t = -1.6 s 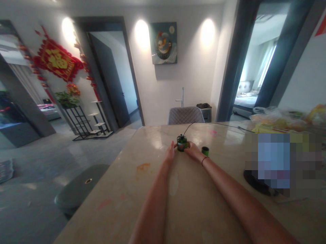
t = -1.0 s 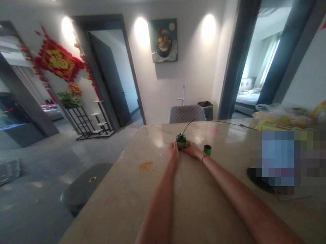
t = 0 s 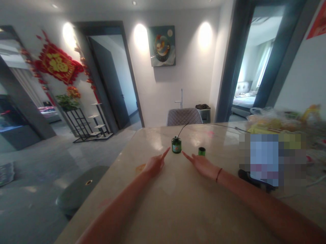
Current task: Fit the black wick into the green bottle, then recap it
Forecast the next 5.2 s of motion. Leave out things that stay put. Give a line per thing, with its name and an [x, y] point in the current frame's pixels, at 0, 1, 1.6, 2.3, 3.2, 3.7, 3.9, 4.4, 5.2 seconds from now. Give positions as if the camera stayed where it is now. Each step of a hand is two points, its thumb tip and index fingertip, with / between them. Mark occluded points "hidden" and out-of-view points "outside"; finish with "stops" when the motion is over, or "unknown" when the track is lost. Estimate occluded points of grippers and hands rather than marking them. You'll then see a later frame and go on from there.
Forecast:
green glass bottle: [176, 146] [176, 146] [176, 146] [176, 146] [174, 154] [175, 160] [175, 160] [174, 157] [175, 151]
green bottle cap: [202, 152] hidden hidden [191, 141] [174, 142] [174, 149] [174, 149] [174, 145] [175, 140]
long thin black wick: [181, 130] [180, 124] [185, 138] [192, 163] [192, 163] [192, 163] [192, 163] [192, 163] [188, 153]
short white wick: hidden [175, 135] [183, 150] [192, 167] [192, 167] [192, 167] [192, 167] [191, 162] [190, 156]
left hand: [163, 162]/[168, 148] [164, 166]/[166, 166] [163, 165]/[166, 165] [163, 165]/[165, 165] [167, 166]/[165, 160] [176, 169]/[170, 160] [176, 169]/[170, 160] [171, 165]/[171, 158] [174, 164]/[175, 162]
right hand: [195, 161]/[182, 153] [177, 128]/[179, 133] unknown

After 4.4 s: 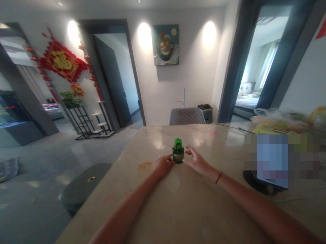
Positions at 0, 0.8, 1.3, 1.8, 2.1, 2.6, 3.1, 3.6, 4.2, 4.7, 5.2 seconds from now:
green glass bottle: [178, 155] [179, 149] [179, 149] [179, 149] [179, 149] [178, 149] [175, 158] [175, 157] [174, 151] [172, 163] [174, 165]
green bottle cap: [178, 144] [179, 139] [179, 139] [179, 139] [179, 139] [179, 138] [175, 147] [176, 148] [180, 142] [181, 155] [183, 155]
long thin black wick: [190, 148] [192, 151] [191, 147] [199, 161] stops
short white wick: [196, 161] [194, 155] [191, 149] [194, 153] stops
left hand: [175, 163]/[174, 157] [178, 162]/[178, 160] [175, 163]/[175, 163] [168, 150]/[169, 170] [171, 152]/[173, 169] [174, 159]/[164, 151] [177, 161]/[164, 149] [182, 159]/[168, 149] [183, 154]/[175, 147] [181, 168]/[174, 160] [186, 168]/[178, 159]
right hand: [184, 159]/[186, 147] [196, 158]/[194, 161] [191, 149]/[191, 152] [201, 150]/[207, 168] [196, 154]/[204, 171] [179, 142]/[177, 133] [173, 151]/[174, 142] [173, 154]/[175, 144] [175, 148]/[178, 141] [180, 151]/[184, 153] [182, 154]/[182, 146]

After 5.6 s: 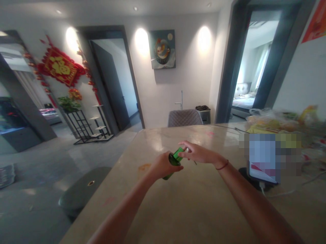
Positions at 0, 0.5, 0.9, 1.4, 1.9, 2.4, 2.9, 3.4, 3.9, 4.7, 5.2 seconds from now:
right hand: [180, 156]/[178, 145] [180, 158]/[178, 149] [179, 150]/[179, 151] [185, 157]/[180, 142] [183, 152]/[181, 147] [183, 148]/[183, 147] [184, 153]/[182, 150] [183, 152]/[182, 142] [182, 152]/[182, 148] [182, 154]/[179, 150] [183, 155]/[180, 145]

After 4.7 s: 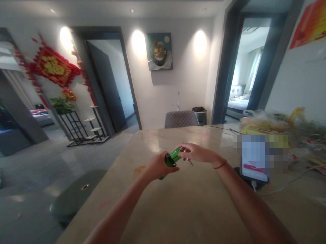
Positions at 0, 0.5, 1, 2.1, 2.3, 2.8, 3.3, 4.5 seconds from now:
green bottle cap: [176, 155] [175, 154] [175, 154] [177, 156] [177, 156] [176, 157] [185, 144] [204, 158]
right hand: [178, 155]/[175, 151] [179, 157]/[176, 147] [178, 155]/[177, 151] [180, 158]/[177, 149] [179, 157]/[177, 152] [180, 159]/[176, 154] [188, 149]/[186, 142] [197, 155]/[197, 144]

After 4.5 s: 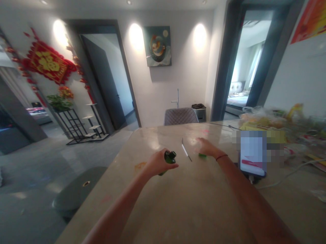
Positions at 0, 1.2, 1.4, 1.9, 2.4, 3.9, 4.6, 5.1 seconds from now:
green glass bottle: [167, 161] [167, 161] [167, 160] [166, 152] [164, 144] [171, 155] [174, 163] [174, 164]
left hand: [178, 165]/[171, 154] [177, 165]/[170, 154] [177, 164]/[170, 153] [176, 154]/[168, 143] [163, 138]/[163, 133] [173, 160]/[169, 150] [174, 169]/[172, 158] [170, 158]/[167, 145]
right hand: [196, 151]/[195, 140] [200, 144]/[199, 140] [196, 136]/[194, 134] [170, 174]/[164, 164] [168, 159]/[164, 147] [174, 164]/[173, 155] [180, 172]/[176, 163] [189, 155]/[188, 154]

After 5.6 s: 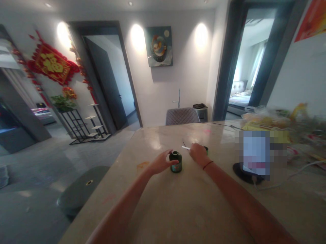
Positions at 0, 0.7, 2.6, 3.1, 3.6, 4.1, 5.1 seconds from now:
long thin black wick: [184, 144] hidden [187, 156] [193, 161] [190, 135] [187, 133] [187, 132]
short white wick: [183, 149] [175, 147] hidden hidden hidden hidden hidden

